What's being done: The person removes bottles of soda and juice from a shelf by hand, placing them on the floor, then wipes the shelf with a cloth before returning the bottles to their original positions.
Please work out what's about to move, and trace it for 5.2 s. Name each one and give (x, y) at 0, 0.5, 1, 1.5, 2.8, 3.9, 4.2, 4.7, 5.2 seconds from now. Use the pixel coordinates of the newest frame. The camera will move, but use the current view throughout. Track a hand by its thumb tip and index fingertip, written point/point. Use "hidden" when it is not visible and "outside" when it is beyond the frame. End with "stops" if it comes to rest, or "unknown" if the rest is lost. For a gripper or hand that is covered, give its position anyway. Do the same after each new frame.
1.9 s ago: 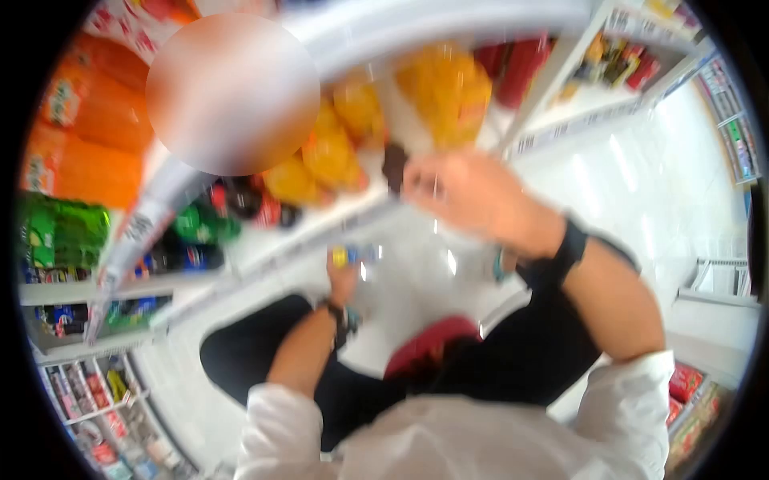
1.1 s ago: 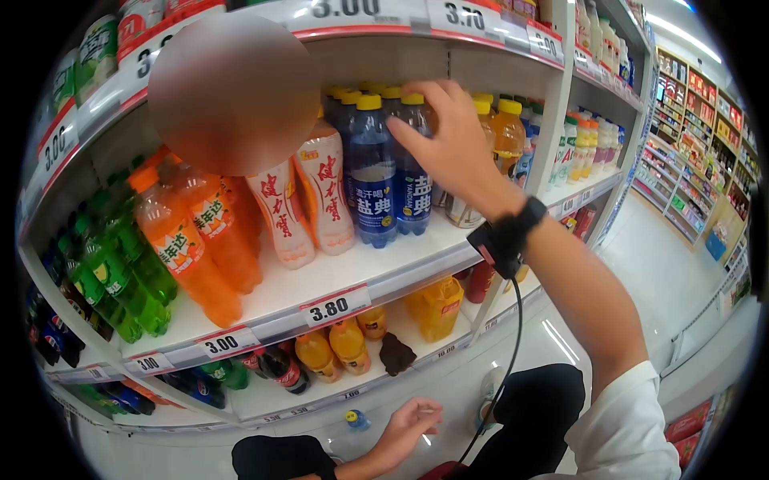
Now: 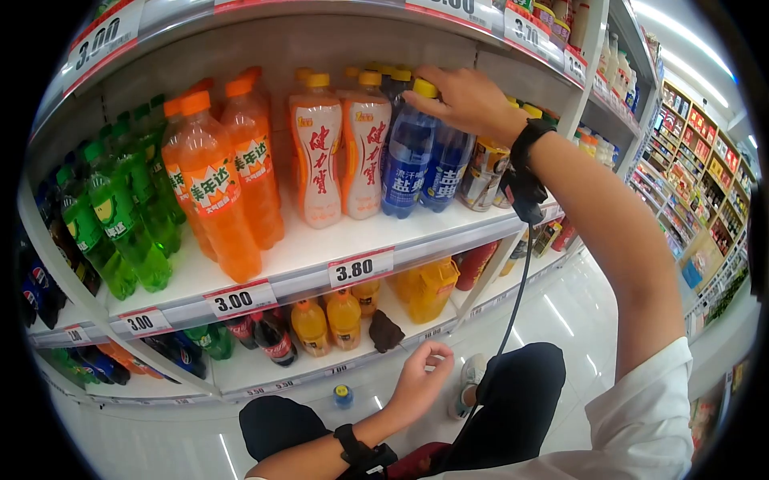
pair of blue soda bottles: (427, 154) (445, 179) (455, 219) (532, 333) (364, 387) (364, 386) (366, 385) (371, 384) (385, 382)
left hand: (452, 359)/(450, 353) (428, 306)/(447, 305) (416, 219)/(478, 203) (451, 310)/(544, 302) (312, 300)/(323, 305) (324, 306)/(334, 310) (334, 308)/(341, 311) (346, 320)/(350, 322) (358, 319)/(362, 321)
right hand: (408, 95)/(420, 75) (457, 159)/(470, 133) (495, 247)/(519, 234) (586, 385)/(614, 325) (363, 387)/(365, 376) (371, 390)/(363, 377) (374, 388)/(368, 372) (381, 382)/(377, 375) (425, 304)/(435, 297)

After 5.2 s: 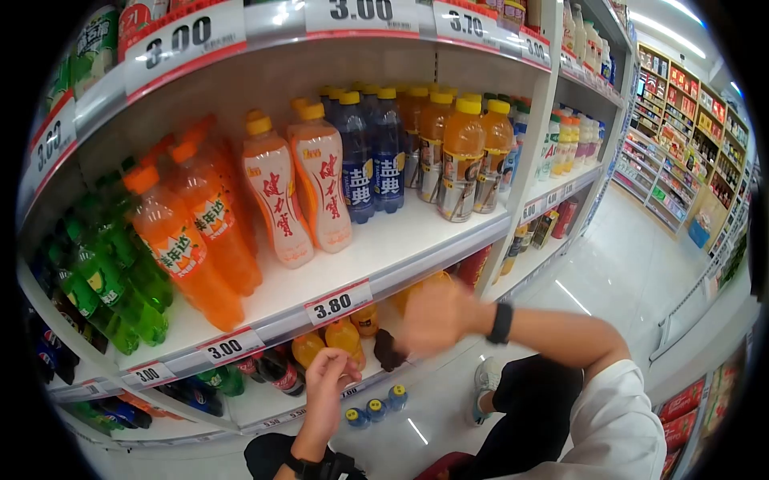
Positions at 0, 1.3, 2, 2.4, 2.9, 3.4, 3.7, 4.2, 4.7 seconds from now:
pair of blue soda bottles: (371, 156) (381, 168) (426, 163) (529, 259) (520, 391) (431, 409) (417, 432) (415, 431) (419, 421)
left hand: (342, 353)/(347, 354) (377, 378)/(386, 380) (389, 362)/(396, 363) (424, 380)/(422, 377) (431, 129)/(415, 125) (387, 94)/(367, 77) (379, 96)/(356, 83) (398, 97)/(375, 86) (404, 108)/(382, 92)
right hand: (404, 334)/(412, 326) (344, 115)/(347, 101) (394, 84)/(413, 72) (523, 176)/(538, 158) (511, 378)/(523, 357) (443, 403)/(441, 388) (434, 420)/(432, 411) (430, 413)/(427, 407) (436, 417)/(433, 402)

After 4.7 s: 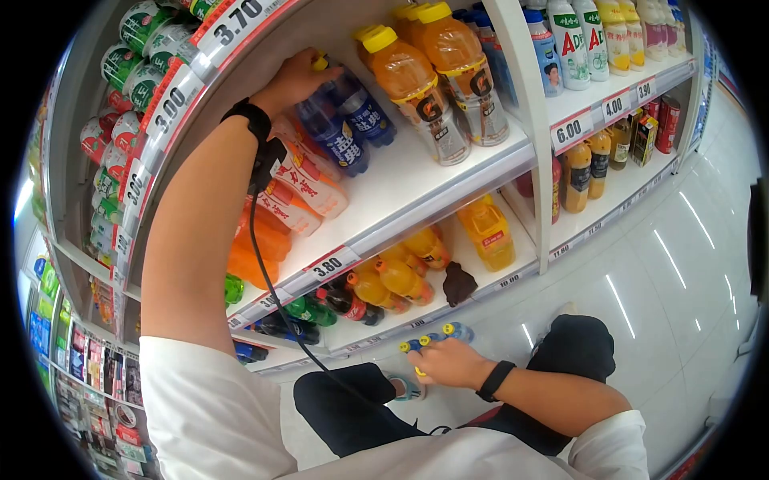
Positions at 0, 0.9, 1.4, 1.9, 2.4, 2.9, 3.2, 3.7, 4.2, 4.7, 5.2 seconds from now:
pair of blue soda bottles: (421, 371) (417, 369) (415, 377) (454, 401) (455, 385) (456, 363) (456, 360) (451, 355) (451, 354) (459, 353) (451, 356)
pair of blue soda bottles: (346, 120) (350, 150) (312, 239) (364, 397) (433, 381) (437, 370) (435, 366) stops
left hand: (342, 67)/(325, 58) (330, 81)/(314, 64) (274, 161)/(244, 158) (350, 413)/(327, 378) (424, 389)/(419, 375) (431, 378)/(428, 364) (430, 373)/(424, 359) (432, 369)/(430, 354) (426, 372)/(429, 354) (417, 370)/(423, 357) (429, 371)/(431, 354)
right hand: (420, 373)/(422, 358) (416, 368)/(416, 353) (413, 375)/(415, 362) (456, 395)/(457, 388) (459, 386)/(462, 375) (460, 365)/(458, 353) (461, 363)/(459, 351) (454, 358)/(453, 346) (455, 359)/(447, 345) (471, 353)/(464, 343) (455, 359)/(449, 349)

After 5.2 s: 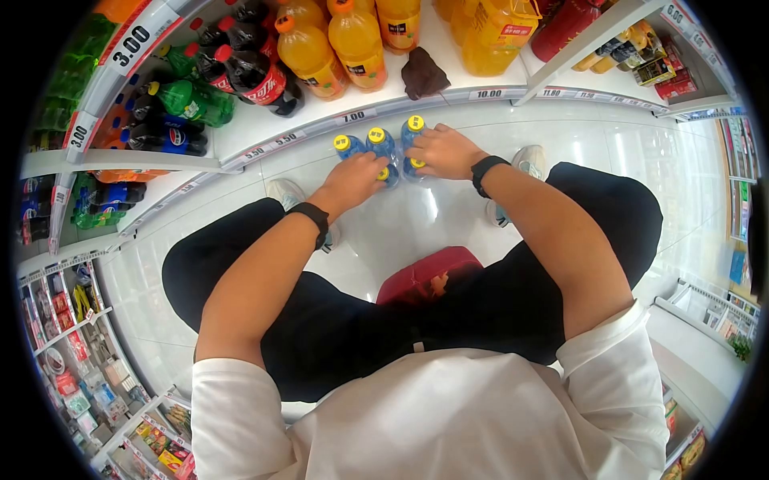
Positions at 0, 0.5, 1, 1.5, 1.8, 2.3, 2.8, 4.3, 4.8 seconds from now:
right hand: (421, 171)/(414, 155) (418, 166)/(419, 153) (417, 167)/(419, 159) (421, 144)/(439, 139) (421, 91)/(430, 88) (414, 58)/(421, 58) (438, 42)/(442, 42) (420, 81)/(424, 87) (406, 123)/(406, 120)

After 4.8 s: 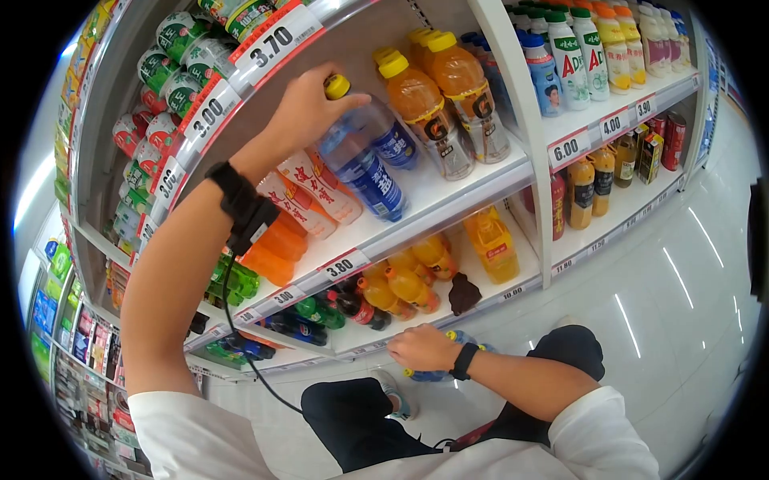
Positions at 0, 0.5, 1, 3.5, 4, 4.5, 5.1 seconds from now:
pair of blue soda bottles: (370, 154) (309, 227) (404, 378) hidden hidden hidden hidden
left hand: (366, 99)/(340, 86) (260, 179)/(244, 155) (395, 381)/(392, 358) unknown
right hand: (396, 350)/(400, 348) (409, 343)/(417, 340) (436, 261)/(447, 264) (456, 238)/(462, 240) (454, 240)/(460, 243) (452, 238)/(458, 241) (451, 205)/(454, 193)

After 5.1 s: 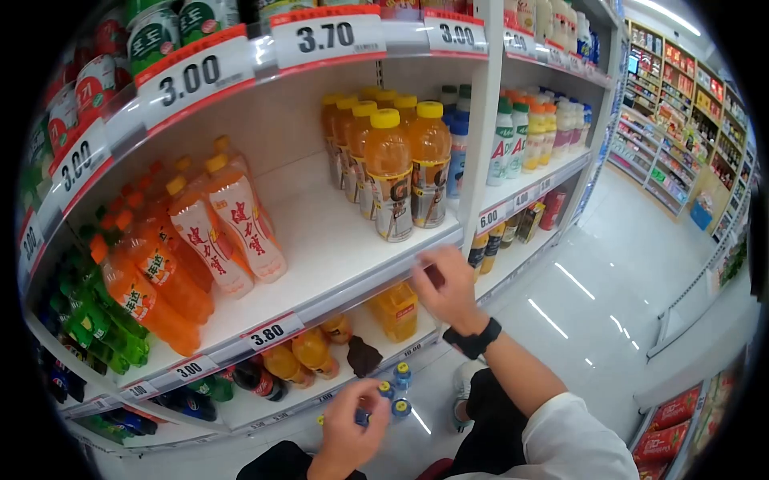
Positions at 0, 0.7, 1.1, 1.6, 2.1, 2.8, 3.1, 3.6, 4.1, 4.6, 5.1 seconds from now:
pair of orange Gatorade bottles: (408, 172) (407, 175) (410, 175) (411, 176) (410, 174) (452, 294) (455, 378) (438, 382) (429, 374) (433, 374) (422, 374)
left hand: (390, 399)/(379, 379) (381, 373)/(369, 356) (386, 371)/(374, 355) (385, 373)/(373, 357) (381, 375)/(370, 360) (329, 369)/(319, 356) (290, 386)/(283, 375) (288, 385)/(282, 376) (292, 380)/(288, 373) (302, 379)/(299, 373) (305, 380)/(301, 374)
right hand: (418, 265)/(423, 254) (365, 125)/(385, 101) (374, 130)/(389, 104) (366, 135)/(364, 107) (368, 138)/(373, 107) (403, 220)/(435, 193) (435, 366)/(442, 341) (430, 368)/(433, 355) (417, 358)/(429, 348) (415, 362)/(429, 352) (407, 367)/(428, 350)

